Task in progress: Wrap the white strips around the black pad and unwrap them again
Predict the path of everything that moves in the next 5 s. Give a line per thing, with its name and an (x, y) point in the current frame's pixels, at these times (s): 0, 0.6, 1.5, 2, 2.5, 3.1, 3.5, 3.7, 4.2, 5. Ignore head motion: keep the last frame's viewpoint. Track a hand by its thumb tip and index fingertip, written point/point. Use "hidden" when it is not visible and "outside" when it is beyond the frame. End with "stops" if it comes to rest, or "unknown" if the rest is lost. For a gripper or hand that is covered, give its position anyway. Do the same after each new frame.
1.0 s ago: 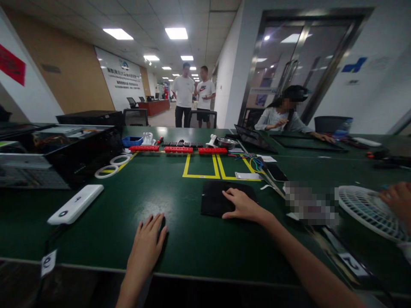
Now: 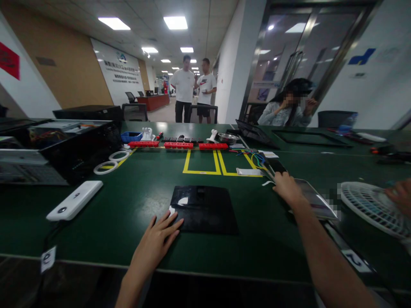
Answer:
black pad: (204, 210) (204, 210) (204, 210) (204, 210) (204, 210) (204, 210) (204, 210) (204, 210) (202, 207) (247, 185)
white ribbon strips: (266, 175) (262, 174) (195, 213) (194, 213) (193, 211) (193, 212) (194, 213) (194, 213) (193, 213) (241, 187)
left hand: (176, 231)/(184, 219) (174, 231)/(180, 215) (176, 234)/(181, 217) (195, 239)/(195, 216) (191, 236)/(191, 216) (196, 241)/(195, 215) (198, 239)/(196, 215) (181, 225)/(184, 205) (156, 219)/(158, 206) (157, 222)/(161, 211)
right hand: (274, 185)/(273, 176) (277, 182)/(274, 182) (205, 217)/(200, 214) (201, 220)/(195, 216) (201, 222)/(193, 217) (213, 251)/(197, 218) (213, 250)/(196, 218) (209, 230)/(195, 217) (199, 233)/(191, 208) (251, 200)/(241, 181)

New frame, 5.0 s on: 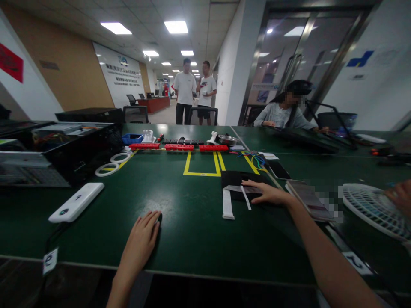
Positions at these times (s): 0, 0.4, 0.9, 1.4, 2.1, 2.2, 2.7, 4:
black pad: (247, 187) (249, 188) (249, 188) (249, 188) (249, 187) (248, 187) (222, 196) (199, 208)
white ribbon strips: (241, 189) (243, 189) (243, 188) (257, 164) (263, 170) stops
left hand: (158, 224)/(162, 213) (158, 223)/(162, 213) (159, 224)/(162, 214) (159, 224)/(162, 214) (159, 224)/(162, 214) (159, 224)/(162, 214) (160, 224)/(163, 214) (181, 232)/(185, 218)
right hand: (251, 202)/(241, 183) (265, 196)/(253, 185) (263, 190)/(257, 190) (287, 175)/(286, 179) (246, 199)/(243, 183) (248, 202)/(243, 182) (225, 217)/(218, 191) (272, 182)/(270, 180)

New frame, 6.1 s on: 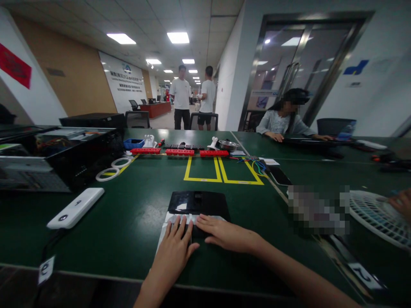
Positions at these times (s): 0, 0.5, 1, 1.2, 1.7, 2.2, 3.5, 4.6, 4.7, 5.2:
black pad: (198, 214) (198, 214) (199, 215) (199, 215) (220, 201) (251, 192) (256, 192) (252, 190) (247, 191) (204, 218)
white ribbon strips: (191, 220) (191, 221) (190, 220) (189, 221) (212, 206) (246, 195) (264, 167) (256, 176) stops
left hand: (194, 242)/(193, 222) (193, 244)/(193, 219) (150, 226)/(155, 215) (151, 228)/(156, 218) (151, 229)/(157, 218) (151, 229)/(157, 218) (153, 229)/(157, 218) (153, 229)/(157, 219) (153, 229)/(157, 219) (159, 230)/(161, 217)
right hand: (206, 243)/(193, 224) (206, 236)/(194, 222) (196, 243)/(188, 211) (196, 238)/(189, 213) (223, 221)/(215, 194) (257, 206)/(248, 185) (293, 181)/(291, 183) (247, 198)/(248, 184) (243, 200)/(243, 186) (199, 237)/(200, 209)

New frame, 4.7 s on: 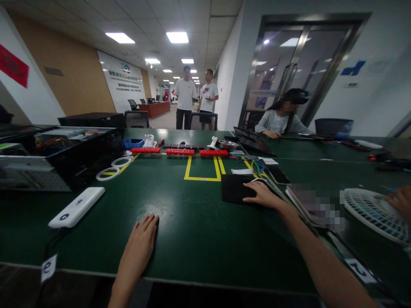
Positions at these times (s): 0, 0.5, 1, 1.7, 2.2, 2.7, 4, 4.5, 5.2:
black pad: (247, 190) (205, 216) (203, 214) (203, 214) (203, 214) (203, 214) (203, 214) (206, 212) (247, 191)
white ribbon strips: (255, 175) (255, 175) (255, 175) (233, 168) (195, 216) (194, 217) (192, 221) (198, 218) (244, 193)
left hand: (154, 228)/(158, 217) (160, 228)/(162, 216) (182, 238)/(187, 221) (174, 223)/(177, 210) (192, 239)/(195, 221) (205, 244)/(201, 221) (158, 228)/(164, 216) (156, 232)/(166, 220) (158, 232)/(166, 221)
right hand: (243, 199)/(243, 185) (200, 235)/(201, 207) (235, 193)/(234, 176) (255, 180)/(248, 176) (212, 220)/(202, 214) (210, 223)/(202, 218) (197, 247)/(185, 221) (205, 237)/(190, 223) (257, 204)/(241, 193)

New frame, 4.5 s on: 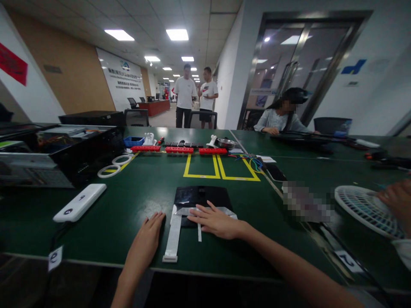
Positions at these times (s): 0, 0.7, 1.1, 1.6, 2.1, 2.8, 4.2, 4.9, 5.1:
black pad: (204, 207) (244, 187) (245, 186) (245, 186) (244, 186) (210, 201) (200, 213) stops
white ribbon strips: (196, 212) (241, 189) (240, 189) (259, 162) (263, 172) (263, 172) (264, 173) (250, 161) (223, 183)
left hand: (156, 226)/(165, 215) (158, 226)/(166, 216) (157, 227)/(166, 216) (157, 227)/(166, 216) (158, 226)/(166, 216) (163, 225)/(167, 215) (177, 233)/(178, 213) (167, 223)/(173, 212) (162, 222)/(168, 210)
right hand: (202, 230)/(188, 217) (253, 200)/(238, 189) (256, 191)/(246, 187) (284, 176)/(283, 179) (247, 185)/(246, 178) (213, 222)/(208, 194) (265, 186)/(265, 178) (267, 171)/(260, 165) (238, 183)/(231, 179)

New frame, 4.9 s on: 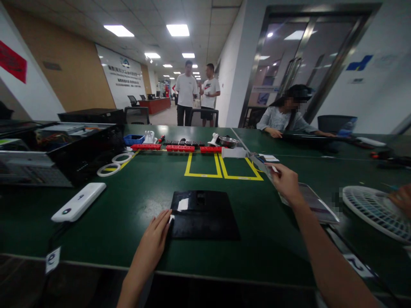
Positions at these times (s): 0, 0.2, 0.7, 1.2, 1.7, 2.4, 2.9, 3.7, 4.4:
black pad: (203, 215) (203, 215) (203, 215) (203, 215) (203, 215) (203, 215) (203, 215) (209, 207) (252, 187)
white ribbon strips: (254, 160) (226, 183) (196, 220) (195, 219) (196, 220) (195, 221) (196, 221) (202, 211) (247, 190)
left hand: (168, 225)/(174, 212) (163, 224)/(169, 211) (186, 241)/(191, 222) (193, 240)/(194, 221) (203, 256)/(199, 224) (205, 260)/(199, 225) (168, 228)/(170, 210) (150, 227)/(162, 215) (151, 227)/(163, 215)
right hand: (272, 171)/(264, 165) (242, 183)/(234, 180) (204, 225)/(194, 222) (203, 230)/(194, 224) (221, 258)/(199, 225) (205, 250)/(193, 217) (214, 217)/(202, 201) (211, 231)/(201, 201) (260, 198)/(249, 180)

